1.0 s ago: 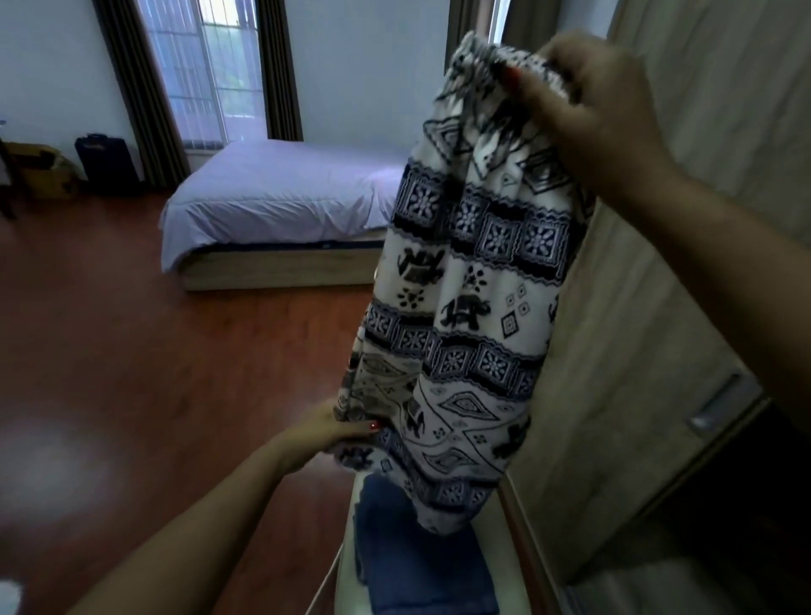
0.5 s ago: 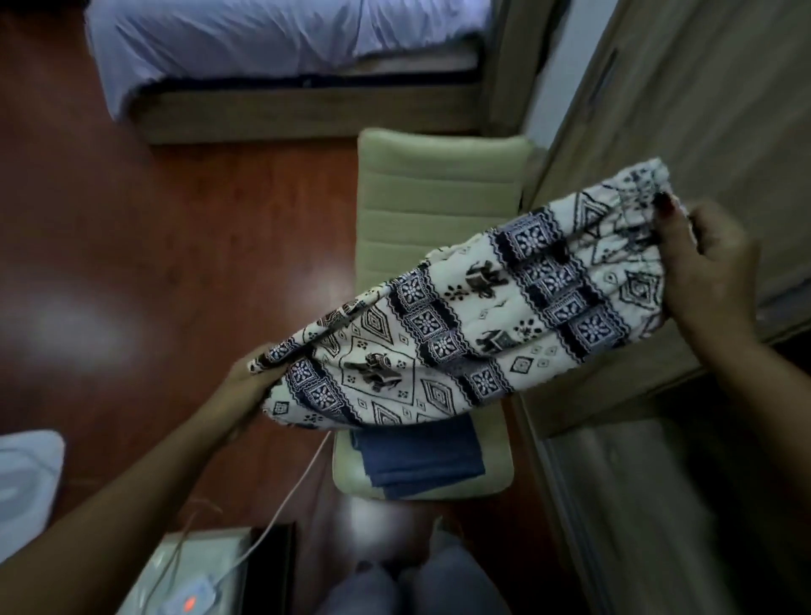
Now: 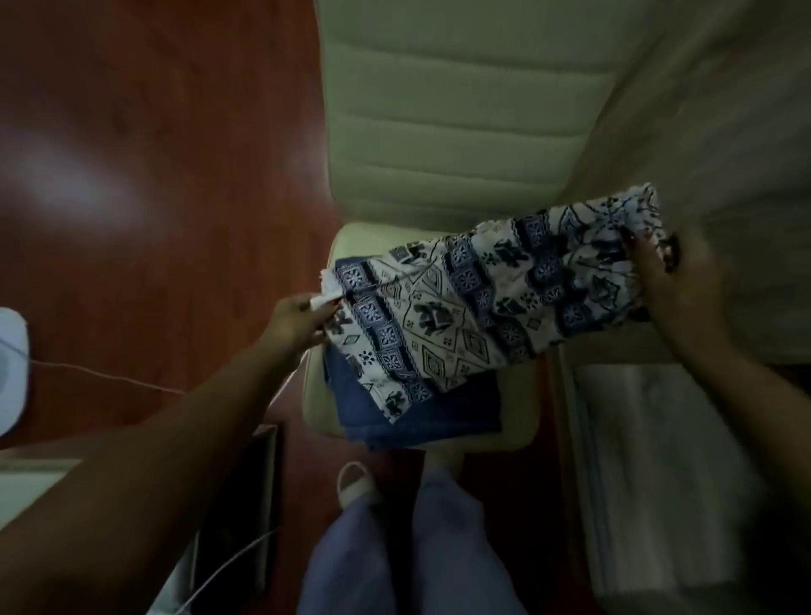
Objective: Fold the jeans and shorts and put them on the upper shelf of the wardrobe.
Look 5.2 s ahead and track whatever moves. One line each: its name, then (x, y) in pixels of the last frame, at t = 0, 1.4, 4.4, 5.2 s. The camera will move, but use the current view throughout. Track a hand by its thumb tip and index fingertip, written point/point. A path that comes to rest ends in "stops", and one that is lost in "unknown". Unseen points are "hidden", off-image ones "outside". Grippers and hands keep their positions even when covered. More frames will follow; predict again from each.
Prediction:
black and white patterned shorts: (488, 298) (412, 326) hidden hidden
left hand: (335, 302)/(338, 305) (360, 305)/(344, 302) unknown
right hand: (630, 225)/(636, 249) (475, 332)/(477, 335) unknown

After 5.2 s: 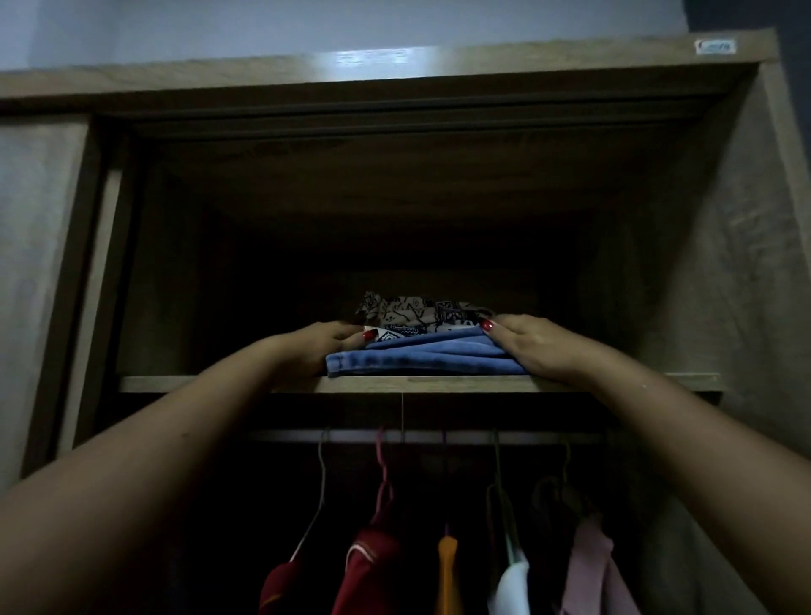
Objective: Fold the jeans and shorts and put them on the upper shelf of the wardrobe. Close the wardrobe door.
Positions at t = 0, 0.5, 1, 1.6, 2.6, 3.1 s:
black and white patterned shorts: (421, 314) (406, 321) hidden hidden hidden hidden
folded blue jeans: (428, 355) (406, 353) hidden hidden hidden hidden
wooden sliding wardrobe door: (35, 292) (35, 292) outside outside outside outside
left hand: (366, 332)/(369, 332) (312, 351)/(324, 330) outside outside outside outside
right hand: (480, 319)/(474, 334) (489, 337)/(476, 325) outside outside outside outside

